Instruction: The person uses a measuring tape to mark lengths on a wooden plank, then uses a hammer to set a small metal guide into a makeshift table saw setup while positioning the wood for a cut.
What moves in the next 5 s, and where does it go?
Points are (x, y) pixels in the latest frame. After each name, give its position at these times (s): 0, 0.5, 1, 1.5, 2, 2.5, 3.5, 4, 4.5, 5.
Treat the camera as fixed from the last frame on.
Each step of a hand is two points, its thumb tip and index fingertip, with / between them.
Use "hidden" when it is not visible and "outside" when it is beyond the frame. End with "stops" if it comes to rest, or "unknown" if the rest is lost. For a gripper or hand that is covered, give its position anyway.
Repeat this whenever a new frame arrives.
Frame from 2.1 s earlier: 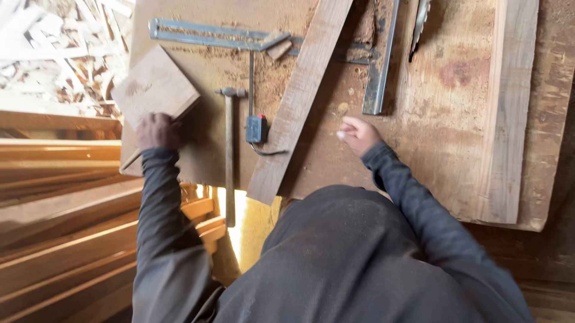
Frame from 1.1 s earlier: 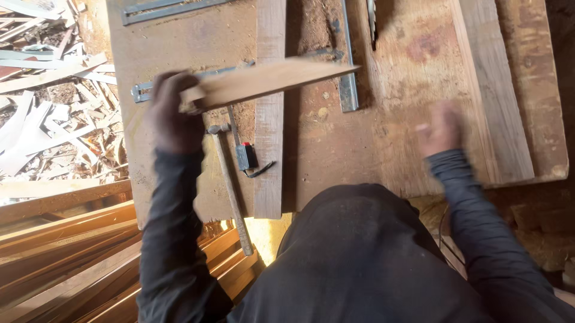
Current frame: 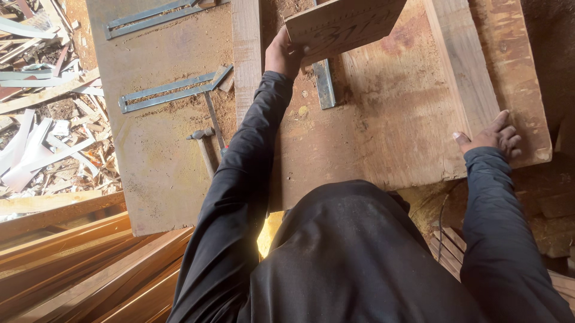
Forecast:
wooden plank with splintered end: (463, 54) (463, 54) (463, 54) (463, 54) (463, 54) (463, 54) (437, 199) (401, 242) (376, 221) (362, 174)
left hand: (306, 47)/(299, 27) (297, 54)/(294, 34) (332, 162)/(323, 152) (386, 207)/(363, 179) (386, 217)/(366, 186) (442, 182)/(429, 172) outside outside outside (397, 291)/(375, 273)
right hand: (454, 136)/(513, 111) (452, 137)/(507, 111) (500, 139)/(515, 124) (491, 162)/(492, 159) (480, 155)/(480, 155) (482, 161)/(481, 162) (459, 225)/(451, 209) (417, 237)/(420, 227) (388, 223)/(404, 194) (379, 169)/(391, 141)

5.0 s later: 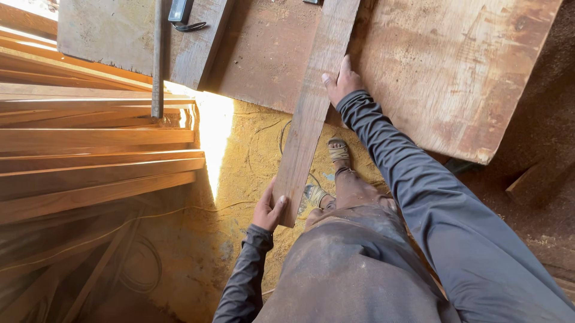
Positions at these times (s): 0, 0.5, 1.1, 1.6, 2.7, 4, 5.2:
wooden plank with splintered end: (316, 94) (315, 88) (314, 82) (319, 76) (317, 73) (301, 168) (438, 143)
left hand: (285, 198)/(275, 178) (284, 186)/(272, 168) (283, 179)/(272, 162) (288, 166)/(277, 149) (290, 159)/(279, 142) (261, 268)/(255, 243) (273, 203)/(257, 192)
right hand: (325, 76)/(351, 54) (324, 63)/(353, 42) (322, 54)/(354, 35) (327, 39)/(359, 21) (328, 31)/(356, 16) (308, 160)/(309, 162) (403, 116)/(425, 134)

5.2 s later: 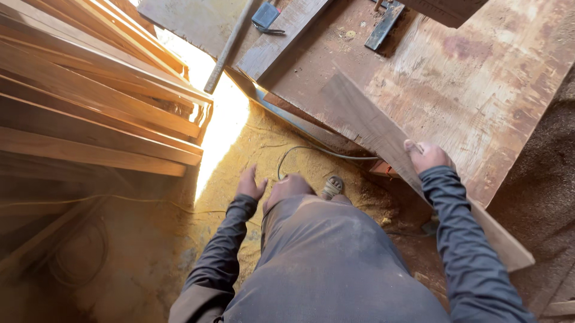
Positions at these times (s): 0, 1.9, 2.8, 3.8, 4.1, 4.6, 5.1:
wooden plank with splintered end: (424, 170) (417, 75) (424, 72) stops
tape measure with red button: (265, 15) (279, 5) (312, 86) (307, 87) stops
left hand: (267, 179)/(255, 164) (293, 23)/(272, 1) (319, 84)/(311, 69) (314, 90)/(306, 73) stops
right hand: (407, 140)/(417, 161) (404, 97)/(429, 78) (403, 95)/(425, 77) (406, 92)/(429, 76) stops

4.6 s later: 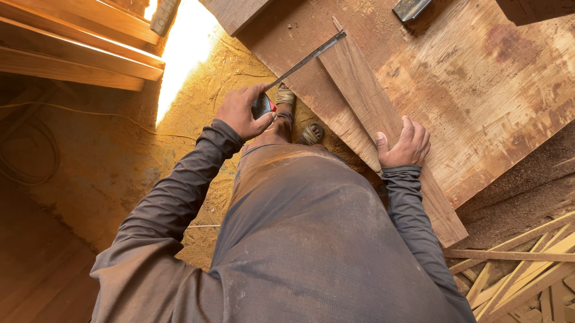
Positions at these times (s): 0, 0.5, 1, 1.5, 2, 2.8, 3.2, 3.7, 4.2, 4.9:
tape measure with red button: (262, 107) (262, 107) (261, 108) (261, 104) (262, 103) (263, 95) (282, 43) (270, 48) stops
wooden-handled hammer: (164, 15) (164, 15) (164, 15) (164, 15) (164, 15) (164, 15) (164, 15) outside outside (341, 6)
left hand: (270, 114)/(266, 84) (272, 112)/(266, 87) (272, 113)/(268, 88) (270, 109)/(265, 86) (271, 109)/(266, 84) (273, 100)/(267, 74) (287, 54)/(284, 18) outside outside (299, 50)/(311, 20)
right hand: (376, 132)/(405, 118) (376, 133)/(405, 119) (374, 135)/(404, 121) (374, 135)/(404, 122) (374, 134)/(404, 122) (375, 133)/(404, 121) (372, 135)/(399, 121) (365, 132)/(392, 118) (362, 142)/(391, 130) (359, 150)/(388, 137)

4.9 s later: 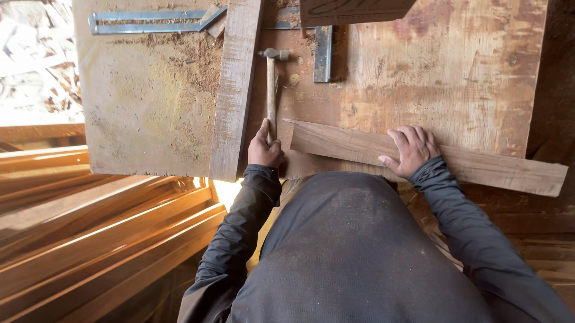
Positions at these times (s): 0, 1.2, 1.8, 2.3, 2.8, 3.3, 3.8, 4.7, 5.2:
thick grey-brown wooden plank: (236, 81) (236, 81) (236, 81) (236, 81) (236, 81) (236, 81) (235, 32) (146, 88) (146, 88)
wooden-handled hammer: (271, 106) (274, 120) (289, 123) stops
metal clamp handle with wooden block: (214, 20) (214, 20) (214, 20) (213, 4) outside (207, 7) (211, 16) (211, 16) (213, 21)
left hand: (276, 142)/(267, 119) (277, 142)/(269, 119) (277, 137)/(275, 125) (220, 4)/(213, 1) outside (220, 3)/outside (258, 66)/(224, 32) (196, 43)/(173, 43) (224, 7)/(193, 39)
right hand: (381, 161)/(393, 132) (380, 158)/(392, 130) (382, 156)/(390, 129) (377, 152)/(387, 126) (373, 151)/(385, 124) (375, 151)/(386, 125) (376, 150)/(385, 124) (374, 149)/(384, 124) (367, 134)/(372, 117)

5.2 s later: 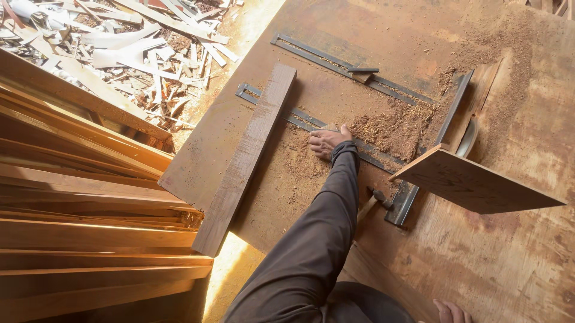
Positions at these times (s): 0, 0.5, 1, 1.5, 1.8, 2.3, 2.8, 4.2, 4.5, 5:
wooden plank with splintered end: (395, 292) (395, 292) (395, 292) (395, 292) (395, 292) (395, 292) (395, 292) outside outside outside
tape measure with red button: (306, 261) (306, 261) (306, 261) (311, 254) (300, 243) (271, 206) stops
wooden-handled hammer: (368, 208) (368, 208) (368, 208) (368, 208) (368, 208) (381, 280) (341, 243) (295, 302) stops
left hand: (345, 127)/(307, 135) (343, 133)/(317, 135) (346, 140)/(314, 128) (315, 272)/(319, 242) (302, 254)/(305, 235) (341, 269)/(339, 246) (306, 247)/(306, 234) outside outside outside
right hand: (420, 301)/(433, 288) outside/(436, 310) outside/(446, 318) outside/(449, 311) outside/(449, 309) outside/(457, 314) outside/(459, 315) outside outside outside

